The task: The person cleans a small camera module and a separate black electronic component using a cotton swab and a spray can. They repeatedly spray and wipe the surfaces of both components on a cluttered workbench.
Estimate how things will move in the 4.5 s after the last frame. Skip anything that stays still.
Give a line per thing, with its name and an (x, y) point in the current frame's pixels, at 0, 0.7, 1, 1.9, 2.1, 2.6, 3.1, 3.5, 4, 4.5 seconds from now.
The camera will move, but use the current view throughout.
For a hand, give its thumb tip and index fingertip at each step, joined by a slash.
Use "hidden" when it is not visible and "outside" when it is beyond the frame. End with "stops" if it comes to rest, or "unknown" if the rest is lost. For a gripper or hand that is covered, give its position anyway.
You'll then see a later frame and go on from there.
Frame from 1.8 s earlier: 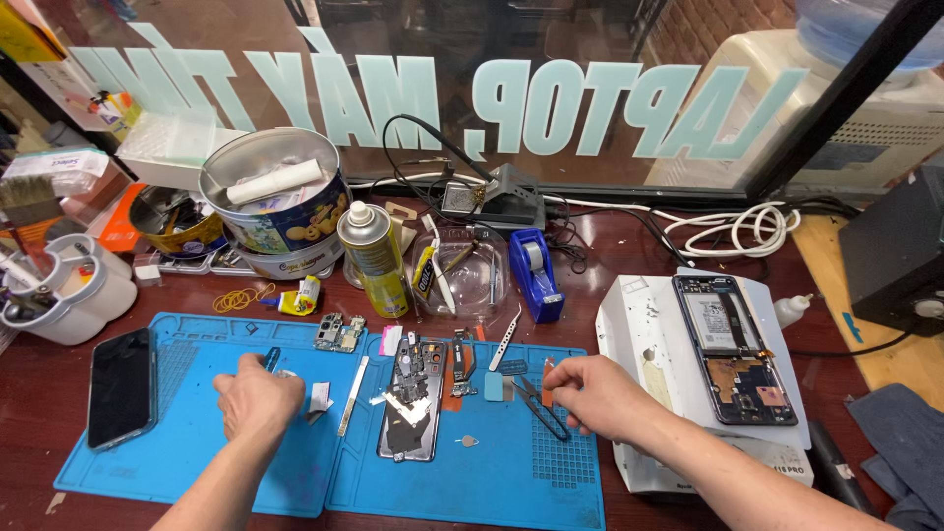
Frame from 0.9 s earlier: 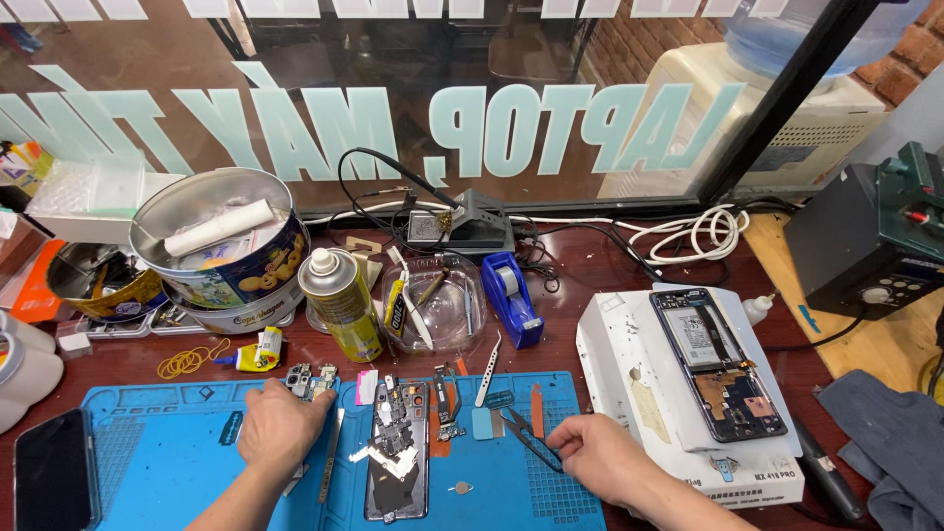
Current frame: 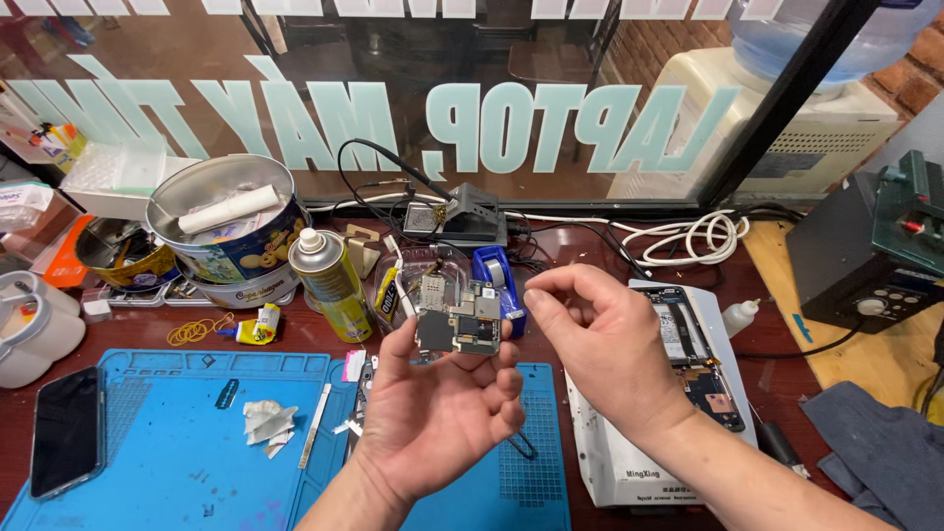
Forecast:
phone motherboard with camera module: (459, 316) (527, 300) (536, 292) (565, 273) (567, 275) (409, 320) (377, 368) (297, 338) (280, 304) (267, 310)
white toothbrush: (400, 280) (400, 280) (400, 280) (400, 280) (400, 280) (400, 280) (400, 280) (407, 262) (416, 240) (471, 293)
left hand: (410, 315)/(505, 331) (480, 293)/(559, 319) (495, 286)/(582, 312) (557, 312)/(549, 302) (565, 312)/(553, 306) (408, 350)/(406, 342) (360, 387)/(365, 368) (268, 361)/(281, 339) (257, 325)/(264, 307) (267, 325)/(270, 315)
right hand: (534, 302)/(529, 297) (578, 323)/(560, 294) (588, 311)/(576, 281) (591, 307)/(589, 310) (593, 307)/(591, 310) (547, 301)/(531, 294) (466, 322)/(460, 321) (424, 269)/(423, 260) (420, 241)/(430, 241) (454, 284)/(449, 288)

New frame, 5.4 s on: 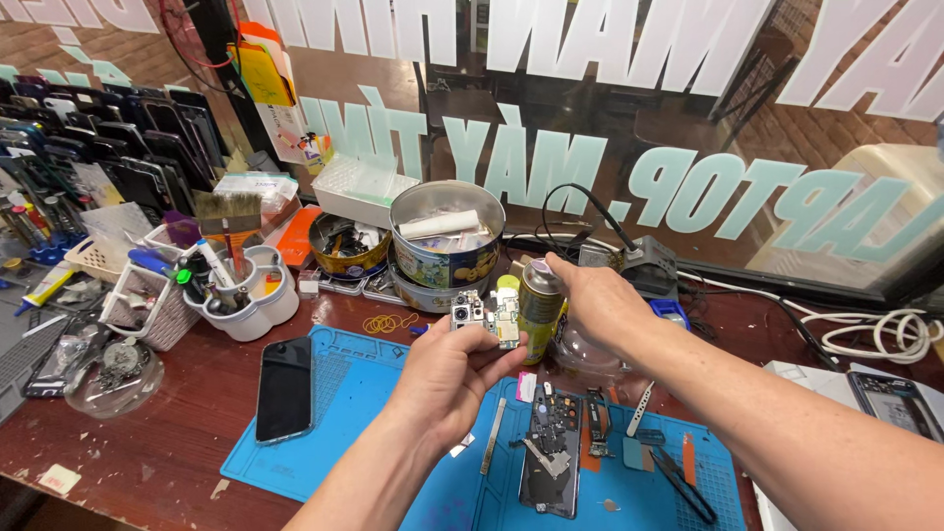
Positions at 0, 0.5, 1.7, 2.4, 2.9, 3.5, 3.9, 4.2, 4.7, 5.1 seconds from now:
phone motherboard with camera module: (485, 316) (490, 321) (524, 340) (513, 345) (517, 350) (519, 351) (522, 353) (523, 356) (517, 358) (511, 361)
white toothbrush: hidden hidden (594, 320) (599, 341) (599, 345) (605, 359) (605, 346) (600, 363) (596, 351) (583, 367)
left hand: (491, 337)/(498, 315) (485, 335)/(493, 324) (529, 335)/(525, 323) (519, 330)/(516, 323) (525, 333)/(523, 323) (530, 330)/(531, 323) (527, 331)/(529, 326) (529, 332)/(528, 328) (526, 335)/(526, 330) (520, 338)/(519, 336)
right hand: (581, 300)/(553, 255) (574, 289)/(556, 251) (551, 321)/(546, 301) (586, 340)/(558, 299) (582, 346)/(556, 313) (591, 355)/(569, 327) (586, 349)/(562, 319) (583, 352)/(554, 326) (582, 348)/(558, 324) (574, 368)/(547, 356)

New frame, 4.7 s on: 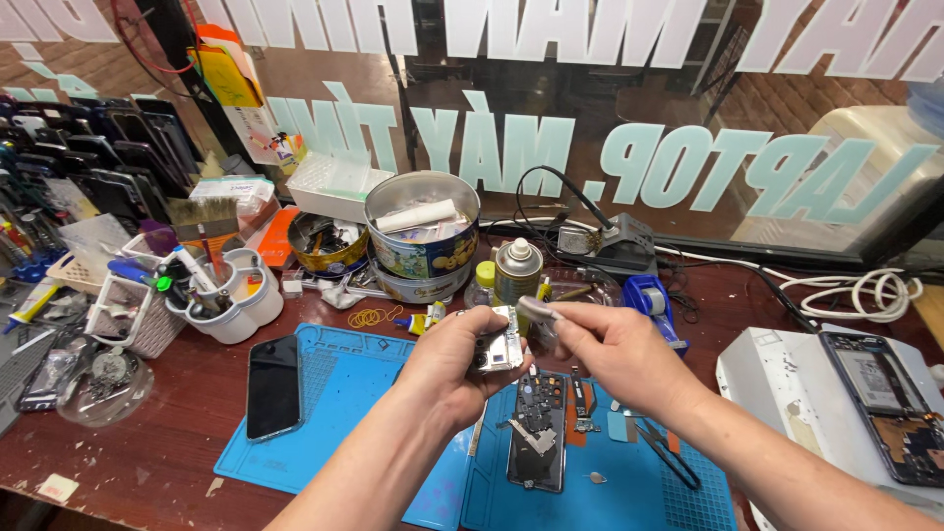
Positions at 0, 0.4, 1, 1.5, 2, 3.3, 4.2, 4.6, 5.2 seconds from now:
phone motherboard with camera module: (496, 341) (491, 344) (487, 347) (466, 347) (405, 369) (347, 341) (447, 329) (455, 359) (496, 344)
white toothbrush: (568, 327) (557, 344) (553, 331) (565, 242) (490, 221) (292, 206) (534, 255) (506, 272) (497, 277)
yellow spray can: (518, 277) (518, 277) (518, 277) (517, 292) (479, 284) (293, 257) stops
yellow-green bottle cap: (485, 273) (485, 273) (485, 273) (485, 273) hidden hidden (503, 270) (496, 284) (495, 292)
small clear glass bottle: (479, 294) (479, 294) (479, 294) (479, 294) (479, 294) (479, 294) (479, 294) (479, 306) (491, 312)
left hand: (502, 317)/(504, 313) (497, 321)/(497, 319) (494, 323)/(494, 322) (471, 326)/(474, 329) (408, 342)/(405, 345) (347, 318)/(350, 320) (449, 309)/(452, 308) (462, 341)/(461, 339) (499, 360)/(505, 338)
right hand: (557, 326)/(534, 305) (550, 346)/(526, 337) (545, 334)/(524, 324) (529, 262)/(552, 241) (465, 259)/(486, 229) (280, 248)/(295, 217) (501, 277)/(526, 259) (488, 296)/(526, 287) (486, 308)/(515, 291)

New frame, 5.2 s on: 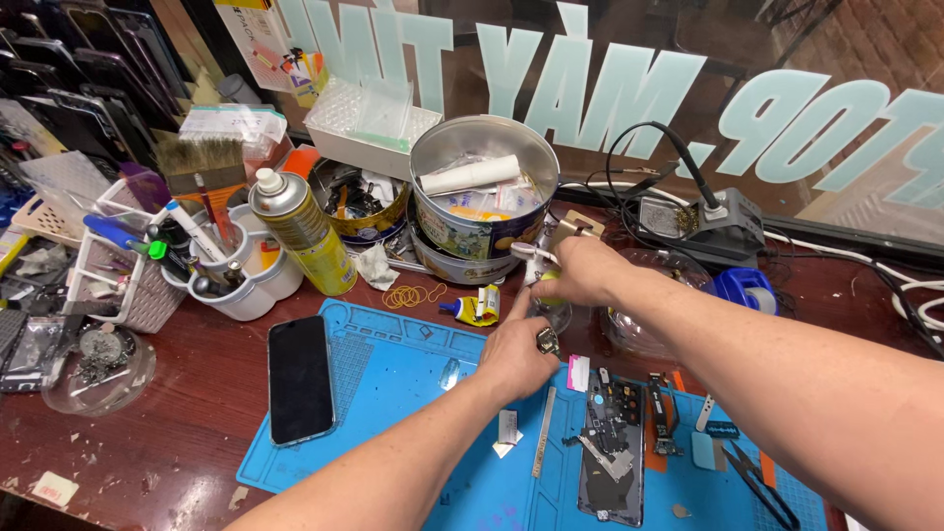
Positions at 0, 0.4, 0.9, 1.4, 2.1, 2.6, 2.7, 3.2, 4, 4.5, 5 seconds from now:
phone motherboard with camera module: (546, 341) (545, 337) (543, 337) (529, 325) (499, 372) (491, 379) (492, 383) (484, 399) (634, 359) (667, 366) (665, 373)
white toothbrush: (549, 260) (534, 263) (537, 262) (605, 263) (627, 317) (609, 303) (606, 298) (593, 301) (755, 376) (770, 372) (774, 376)
yellow-green bottle cap: (549, 280) (541, 286) (541, 280) (586, 299) (587, 333) (587, 333) (587, 333) (587, 333) hidden hidden hidden
left hand: (550, 362)/(556, 334) (553, 359)/(555, 322) (553, 360)/(554, 324) (547, 342)/(539, 323) (507, 352)/(503, 346) (492, 350)/(493, 354) (489, 354)/(492, 358) (481, 364)/(486, 373) (642, 328)/(647, 324) (684, 335)/(673, 327) (685, 343)/(675, 337)
right hand: (535, 297)/(567, 276) (541, 308)/(531, 262) (531, 297)/(549, 265) (577, 298)/(610, 306) (604, 304)/(600, 298) (599, 302)/(603, 315) (589, 297)/(596, 305) (584, 301)/(592, 312) (763, 403)/(705, 323) (779, 394)/(728, 319) (784, 403)/(735, 334)

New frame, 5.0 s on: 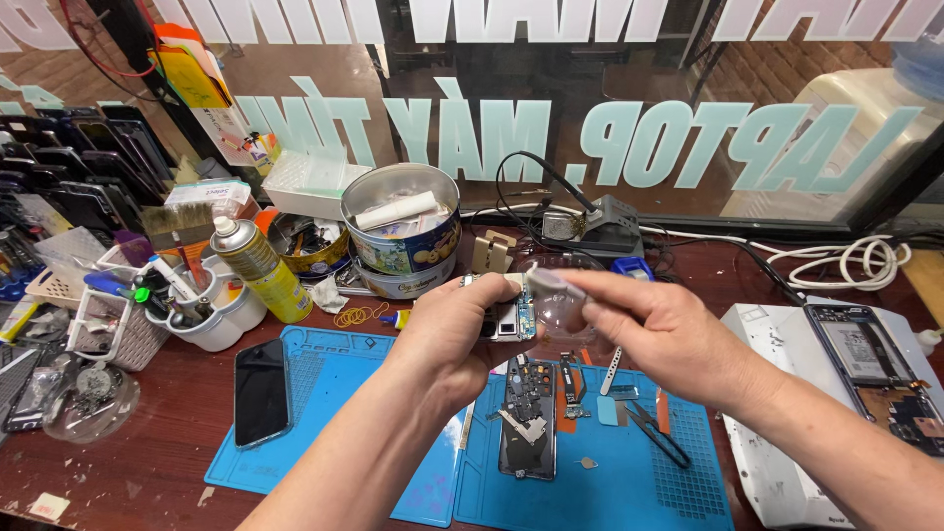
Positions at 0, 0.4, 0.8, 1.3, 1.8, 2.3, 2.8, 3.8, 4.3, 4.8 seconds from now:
phone motherboard with camera module: (506, 308) (506, 312) (513, 322) (530, 313) (529, 304) (538, 301) (544, 303) (537, 312) (540, 313) (532, 317)
white toothbrush: (583, 299) (592, 301) (580, 320) (593, 306) (598, 295) (624, 286) (635, 285) (624, 289) (629, 289) (623, 296)
left hand: (513, 283)/(513, 283) (513, 287)/(513, 286) (517, 292)/(518, 291) (537, 284)/(542, 287) (540, 278)/(551, 282) (544, 278)/(553, 280) (559, 282)/(559, 275) (549, 288)/(557, 280) (550, 289)/(557, 283) (542, 292)/(549, 285)
right hand: (589, 316)/(557, 276) (599, 317)/(565, 274) (583, 332)/(554, 297) (597, 312)/(568, 282) (605, 308)/(575, 277) (623, 301)/(600, 273) (634, 300)/(611, 276) (620, 305)/(605, 281) (623, 302)/(612, 282) (617, 309)/(598, 289)

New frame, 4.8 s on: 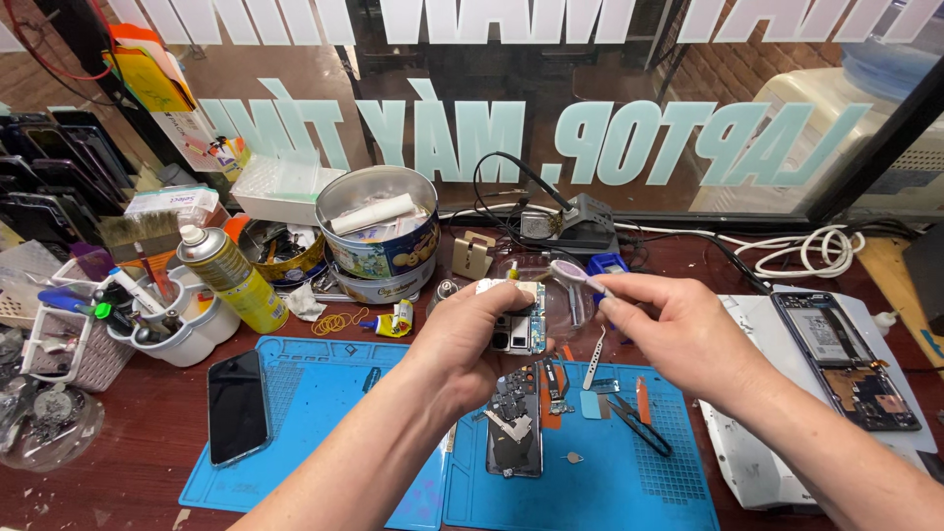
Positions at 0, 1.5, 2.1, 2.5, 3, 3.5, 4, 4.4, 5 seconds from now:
phone motherboard with camera module: (516, 317) (520, 321) (511, 325) (502, 324) (503, 322) (504, 320) (507, 325) (465, 340) (388, 349)
white toothbrush: (605, 294) (592, 303) (598, 297) (573, 315) (571, 318) (586, 308) (590, 313) (573, 300) (495, 291)
left hand: (525, 292)/(532, 285) (532, 294)/(534, 289) (521, 298)/(523, 297) (511, 298)/(513, 296) (508, 297)/(515, 301) (506, 292)/(513, 300) (507, 298)/(513, 307) (462, 312)/(467, 317) (382, 325)/(390, 330)
right hand: (599, 306)/(580, 287) (593, 312)/(578, 292) (589, 310)/(577, 290) (574, 324)/(548, 303) (568, 334)/(546, 318) (583, 322)/(569, 306) (589, 326)/(574, 307) (567, 306)/(552, 295) (483, 296)/(478, 271)

